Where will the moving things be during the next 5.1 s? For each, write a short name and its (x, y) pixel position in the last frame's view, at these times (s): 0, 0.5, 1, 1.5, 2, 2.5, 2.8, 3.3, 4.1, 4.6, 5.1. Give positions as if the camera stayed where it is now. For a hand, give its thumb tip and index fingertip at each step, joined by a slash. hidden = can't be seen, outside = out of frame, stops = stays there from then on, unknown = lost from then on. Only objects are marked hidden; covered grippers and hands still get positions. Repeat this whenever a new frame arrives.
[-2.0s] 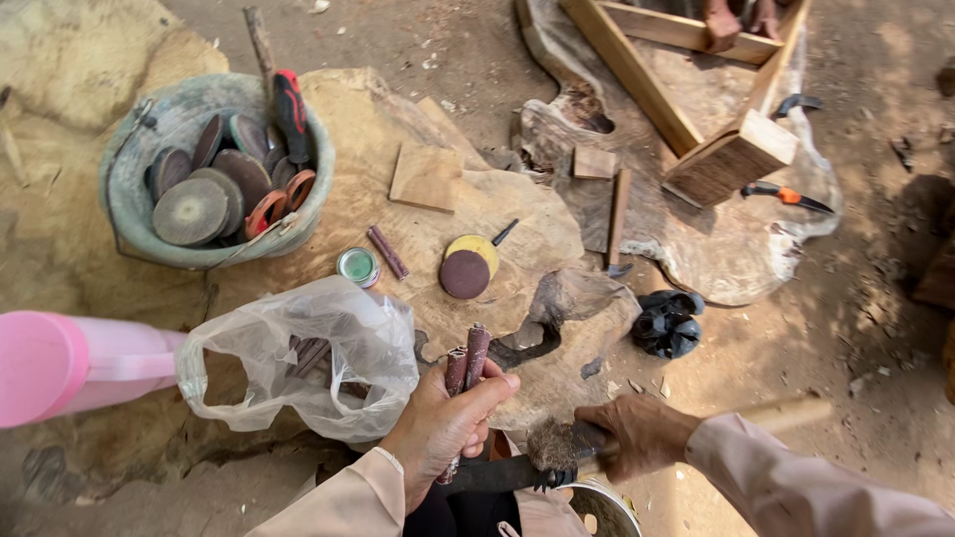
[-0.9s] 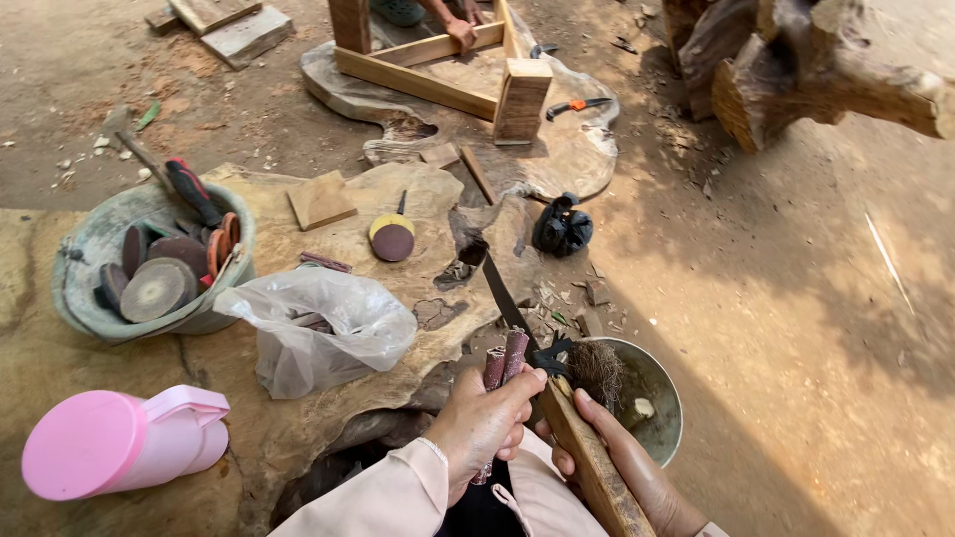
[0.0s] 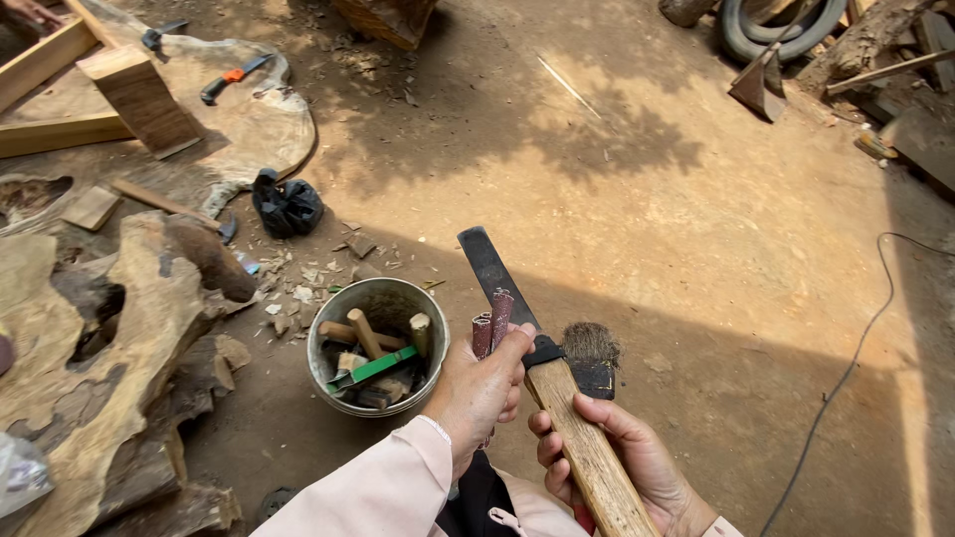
maroon sandpaper rolls: (491, 336) (611, 350) (628, 233) (534, 128) (502, 55) (464, 51) (427, 12) outside outside outside outside
long wooden-handled chisel: (575, 425) (657, 469) (665, 346) (621, 183) (604, 63) (556, 52) (509, 28) outside outside outside outside
paintbrush with red-tipped handle: (592, 382) (692, 437) (688, 307) (644, 160) (620, 40) (563, 27) outside outside outside outside outside
left hand: (527, 327)/(526, 352) (651, 349)/(639, 370) (665, 233)/(657, 257) (568, 125)/(554, 148) (529, 37)/(516, 46) (479, 34)/(488, 53) outside/(455, 12) outside outside outside outside
right hand: (581, 396)/(541, 409) (683, 428)/(627, 434) (676, 305)/(634, 315) (635, 175)/(604, 194) (616, 55)/(589, 79) (564, 37)/(535, 64) outside/(485, 46) outside outside outside outside

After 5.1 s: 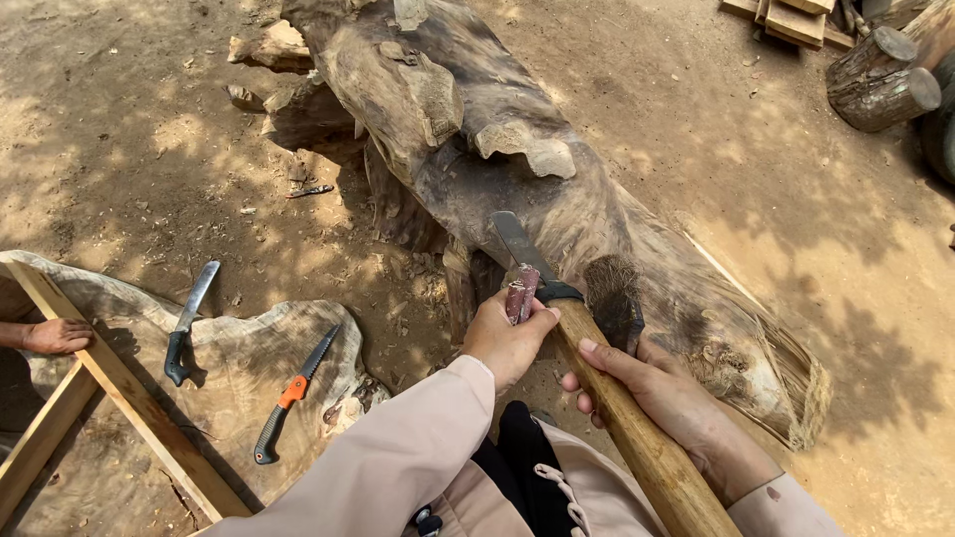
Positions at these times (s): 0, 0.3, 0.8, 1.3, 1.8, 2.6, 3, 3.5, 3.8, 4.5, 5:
maroon sandpaper rolls: (519, 295) (529, 299) (562, 325) (579, 321) (583, 318) (537, 382) (500, 391) (494, 363) (487, 367) (361, 352) (440, 304)
long wooden-handled chisel: (609, 380) (619, 384) (644, 393) (663, 386) (662, 373) (618, 440) (596, 439) (600, 396) (585, 394) (480, 352) (530, 340)
paintbrush with red-tipped handle: (618, 316) (625, 311) (654, 319) (655, 297) (647, 297) (625, 398) (600, 394) (609, 368) (597, 363) (496, 327) (555, 322)
left hand: (555, 313)/(538, 320) (566, 315)/(546, 319) (595, 348)/(581, 329) (607, 337)/(602, 334) (605, 341)/(599, 331) (569, 366)/(570, 403) (548, 374)/(530, 399) (543, 365)/(505, 368) (529, 370)/(501, 375) (393, 354)/(394, 348) (466, 322)/(470, 327)
right hand: (586, 337)/(589, 356) (591, 336)/(597, 355) (613, 344)/(620, 349) (626, 324)/(622, 325) (608, 335)/(614, 331) (622, 427)/(595, 448) (599, 420)/(594, 445) (605, 437)/(628, 349) (589, 435)/(612, 344) (468, 379)/(495, 349) (518, 369)/(540, 339)

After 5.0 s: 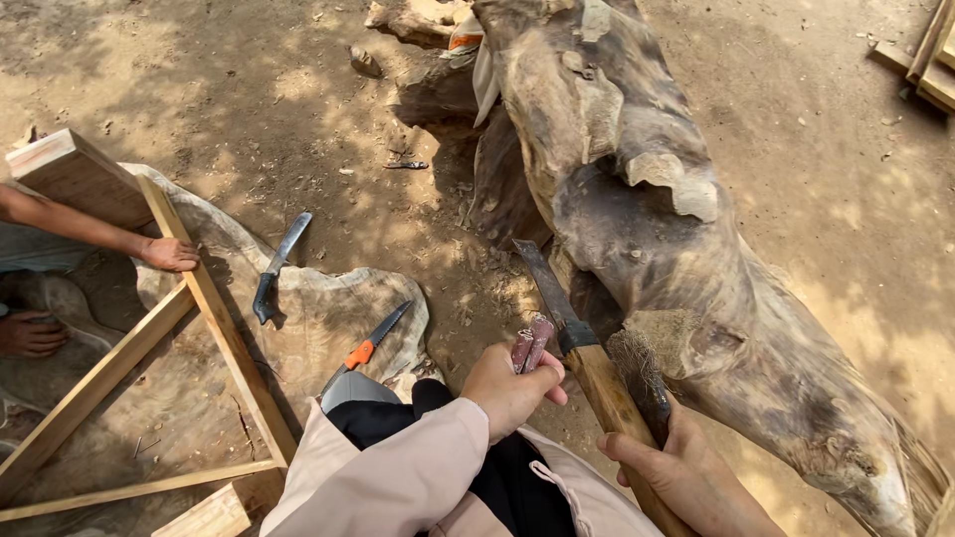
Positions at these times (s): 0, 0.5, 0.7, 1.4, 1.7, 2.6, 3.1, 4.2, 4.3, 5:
maroon sandpaper rolls: (530, 346) (551, 341) (562, 336) (559, 341) (514, 304) (432, 193) (541, 7) (629, 170) (627, 192) (541, 328)
long wooden-handled chisel: (615, 406) (614, 407) (620, 411) (626, 442) (591, 438) (550, 358) (526, 380) (355, 506) (346, 505) (374, 422)
paintbrush with red-tipped handle: (648, 395) (646, 395) (651, 399) (655, 432) (622, 430) (574, 343) (550, 373) outside outside (353, 461)
left hand: (555, 374)/(556, 378) (576, 366)/(576, 372) (582, 364)/(579, 368) (577, 363)/(556, 369) (534, 322)/(517, 329) (454, 203)/(458, 217) (575, 6)/(561, 19) (620, 179)/(632, 173) (613, 199)/(631, 193) (528, 323)/(546, 325)
right hand: (601, 439)/(623, 404) (614, 442)/(642, 394) (611, 443)/(632, 383) (605, 447)/(633, 426) (574, 448)/(603, 446) (530, 369)/(596, 352) (505, 393)/(573, 390) (369, 501)/outside (346, 493)/(352, 531) (366, 405)/(350, 436)

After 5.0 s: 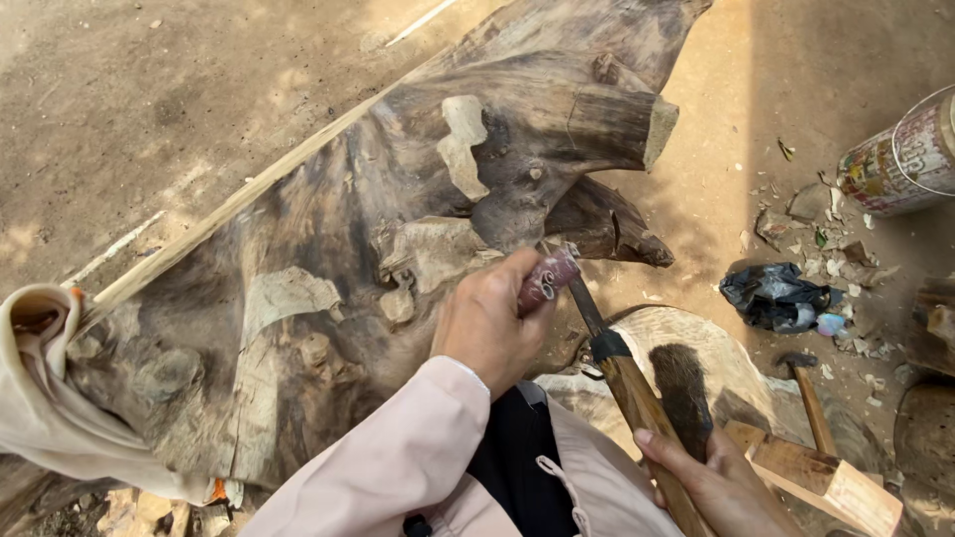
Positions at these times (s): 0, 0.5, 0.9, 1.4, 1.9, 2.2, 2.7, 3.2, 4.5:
maroon sandpaper rolls: (546, 279) (516, 277) (554, 377) (563, 492) (528, 470) (535, 471) (554, 513) (555, 499) (598, 353)
long wooden-handled chisel: (645, 413) (652, 419) (626, 486) outside outside outside outside outside (681, 468)
paintbrush with red-tipped handle: (691, 418) (681, 406) (655, 476) (621, 486) (594, 476) (608, 480) outside outside (697, 423)
left hand: (545, 294)/(540, 275) (518, 293)/(507, 276) (555, 399)/(540, 378) (580, 514)/(569, 490) (546, 492)/(536, 474) (552, 489)/(541, 475) (564, 536)/(544, 521) (574, 525)/(554, 505) (621, 365)/(609, 375)
right hand: (643, 429)/(661, 431) (632, 413)/(655, 420) (608, 474)/(624, 480) (590, 472)/(570, 502) (562, 465)/(543, 489) (575, 469)/(554, 479) (603, 520)/(577, 536) (621, 536)/outside (660, 438)/(690, 431)

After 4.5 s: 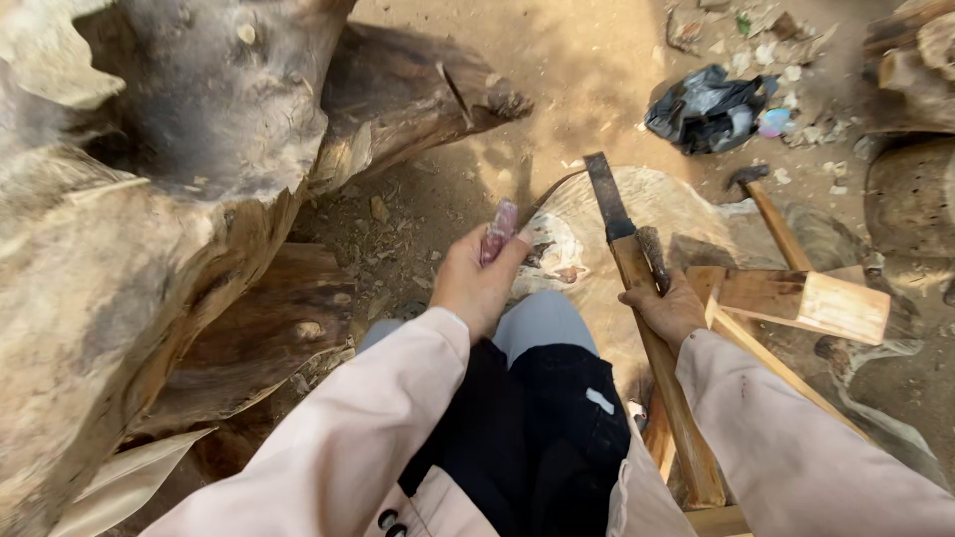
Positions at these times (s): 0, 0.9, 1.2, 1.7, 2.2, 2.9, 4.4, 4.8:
maroon sandpaper rolls: (498, 233) (384, 70) (352, 24) hidden hidden hidden (312, 81) (340, 90)
long wooden-handled chisel: (651, 321) (688, 275) (698, 262) (697, 125) (609, 217) (661, 181) hidden (754, 148)
paintbrush with red-tipped handle: (657, 268) (702, 242) (714, 234) (729, 85) (636, 182) (660, 118) hidden (763, 131)
right hand: (620, 298)/(652, 279) (628, 303)/(655, 295) (680, 259)/(724, 232) (670, 130)/(711, 79) (590, 189)/(594, 183) (652, 121)/(624, 103) unknown

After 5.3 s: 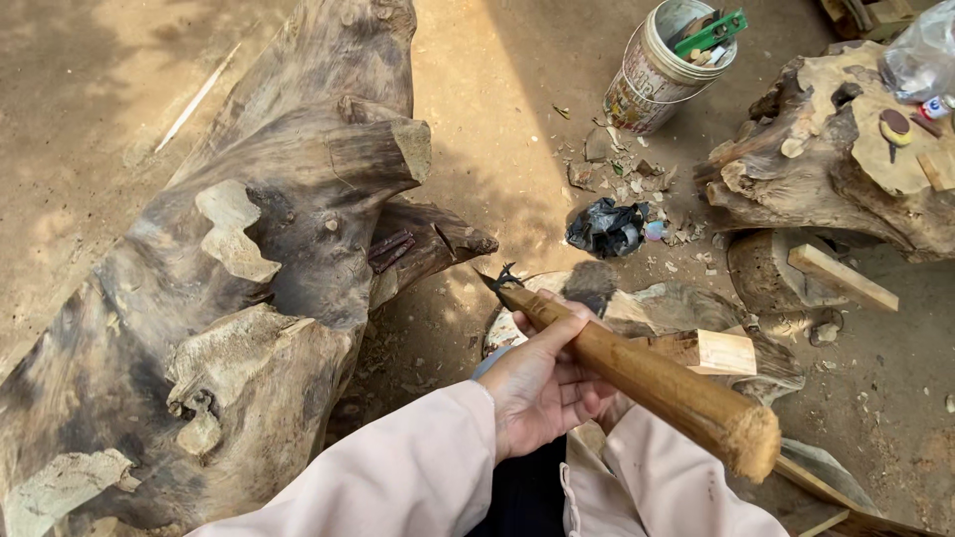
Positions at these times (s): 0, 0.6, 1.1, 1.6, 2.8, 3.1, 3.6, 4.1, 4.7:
long wooden-handled chisel: (604, 351) (571, 373) (588, 369) (583, 375) (609, 359) (603, 355) (566, 379) (558, 374) (558, 372)
paintbrush with red-tipped handle: (589, 297) (550, 302) (563, 291) (557, 290) (563, 284) (560, 281) (554, 300) (553, 295) (537, 280)
left hand: (581, 310)/(603, 354) (617, 394)/(615, 421) (613, 370)/(617, 406) (600, 370)/(606, 406) (610, 334)/(608, 364) (605, 330)/(610, 364) (594, 364)/(573, 400) (577, 354)/(565, 397) (561, 341)/(575, 385)
right hand: (573, 306)/(543, 295) (528, 323)/(521, 337) (535, 303)/(531, 309) (530, 305)/(528, 309) (534, 292)/(530, 304) (532, 289)/(525, 300) (527, 300)/(511, 309) (523, 293)/(512, 305) (509, 294)/(506, 302)

